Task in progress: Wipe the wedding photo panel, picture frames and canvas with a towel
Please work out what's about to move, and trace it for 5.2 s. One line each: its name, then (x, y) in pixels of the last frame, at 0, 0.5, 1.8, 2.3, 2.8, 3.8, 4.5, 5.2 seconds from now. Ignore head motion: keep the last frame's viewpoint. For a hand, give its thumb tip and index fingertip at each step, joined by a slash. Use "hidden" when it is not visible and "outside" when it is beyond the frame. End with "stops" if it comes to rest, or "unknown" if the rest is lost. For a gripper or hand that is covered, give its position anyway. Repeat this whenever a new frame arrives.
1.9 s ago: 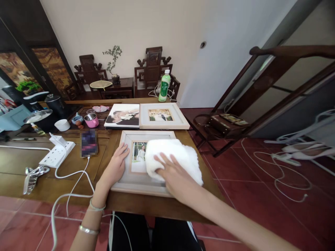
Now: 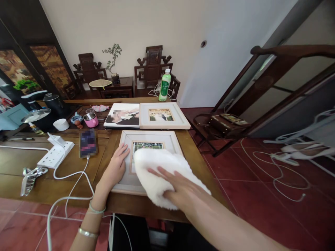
white fluffy towel: (167, 176) (168, 142) (176, 189) (161, 133) (164, 185) (186, 156) (197, 183) (147, 150)
left hand: (122, 160)/(132, 150) (123, 160)/(132, 149) (123, 160)/(132, 149) (123, 159)/(131, 150) (123, 159)/(132, 150) (123, 160)/(132, 150) (123, 160)/(132, 151) (126, 155)/(127, 142)
right hand: (174, 197)/(156, 199) (165, 155)/(154, 155) (170, 212)/(154, 215) (161, 148)/(147, 143) (163, 211)/(148, 212) (185, 173)/(167, 169) (185, 202)/(174, 203) (131, 167)/(129, 164)

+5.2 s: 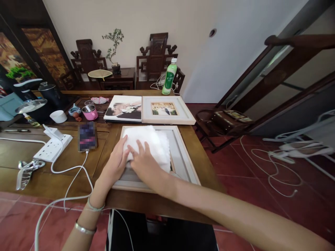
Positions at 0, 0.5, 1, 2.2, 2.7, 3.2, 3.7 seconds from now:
white fluffy towel: (148, 146) (148, 138) (179, 135) hidden (180, 137) (182, 183) (173, 139)
left hand: (127, 150)/(127, 136) (127, 152)/(129, 138) (124, 153)/(129, 142) (124, 152)/(123, 139) (123, 155)/(130, 143) (121, 159)/(135, 146) (123, 157)/(134, 147)
right hand: (131, 163)/(128, 160) (141, 152)/(136, 149) (179, 148)/(164, 147) unknown

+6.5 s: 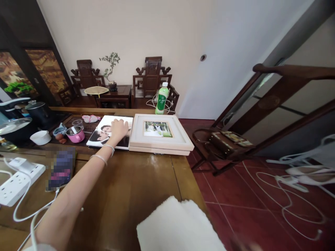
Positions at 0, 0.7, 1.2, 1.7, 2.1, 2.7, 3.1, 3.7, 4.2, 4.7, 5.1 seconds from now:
white fluffy towel: (179, 229) (179, 229) (179, 229) (179, 229) (179, 229) (179, 229) (186, 234) (244, 209) (166, 182) (163, 177) (161, 166)
white wedding couple photo panel: (111, 132) (114, 131) (111, 128) (83, 114) (116, 189) (132, 199) (112, 197) (122, 204) (134, 209) (137, 205) (138, 203)
left hand: (126, 123)/(123, 123) (98, 130)/(94, 132) (93, 126)/(90, 130) (45, 114)/(49, 121) (90, 161)/(86, 166) (84, 205)/(93, 197) (70, 211)/(79, 202) (81, 211)/(88, 203) (99, 212)/(105, 200) (104, 212)/(99, 204) (106, 208)/(119, 189)

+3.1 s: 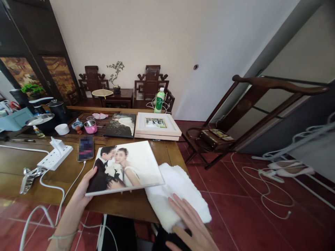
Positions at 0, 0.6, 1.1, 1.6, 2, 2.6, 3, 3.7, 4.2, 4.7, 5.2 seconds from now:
white fluffy towel: (177, 195) (215, 173) (163, 164) (161, 161) (159, 153) (159, 153) (165, 196) (159, 157) (165, 177) (162, 162) (163, 181)
white wedding couple photo panel: (125, 167) (132, 171) (140, 174) stops
left hand: (100, 168)/(104, 166) (107, 169)/(110, 167) (120, 167)/(121, 165) (122, 169)/(117, 168) (122, 169)/(130, 158) (126, 170)/(127, 159) stops
right hand: (175, 231)/(177, 233) (214, 184)/(219, 187) (170, 183)/(157, 176) (167, 178)/(152, 170) (165, 167)/(150, 157) (164, 167)/(149, 157) (180, 222)/(156, 214) (168, 176)/(151, 167) (177, 205)/(157, 196) (169, 184)/(153, 176) (174, 205)/(154, 197)

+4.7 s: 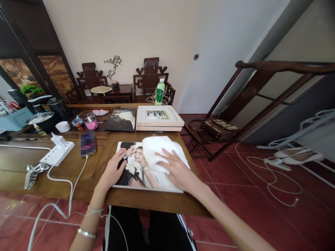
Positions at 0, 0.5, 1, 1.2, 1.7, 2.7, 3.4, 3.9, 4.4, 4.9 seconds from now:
white fluffy towel: (164, 155) (166, 173) (162, 148) (167, 177) (160, 148) (158, 147) (161, 184) (151, 143) (149, 184) (147, 144)
right hand: (173, 174)/(156, 167) (179, 194)/(158, 187) (171, 166)/(154, 161) (178, 197)/(163, 198) (168, 163)/(151, 157) (165, 163)/(148, 156) (172, 211)/(151, 206) (150, 155)/(138, 147) (156, 208)/(138, 203) (142, 157)/(133, 149)

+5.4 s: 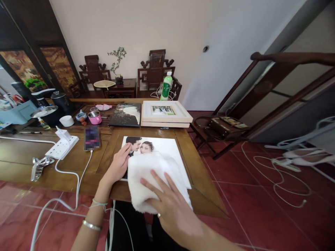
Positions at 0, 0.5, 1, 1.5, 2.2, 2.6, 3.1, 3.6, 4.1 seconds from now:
white fluffy towel: (157, 181) (163, 151) (165, 180) (152, 142) (175, 141) (183, 184) (170, 138) (181, 188) (167, 142)
right hand: (162, 205)/(144, 202) (154, 162)/(145, 153) (181, 210)/(159, 205) (150, 155)/(134, 147) (181, 156)/(165, 148) (197, 216)/(174, 209) (174, 151)/(159, 144) (192, 218)/(174, 216) (173, 158)/(155, 151)

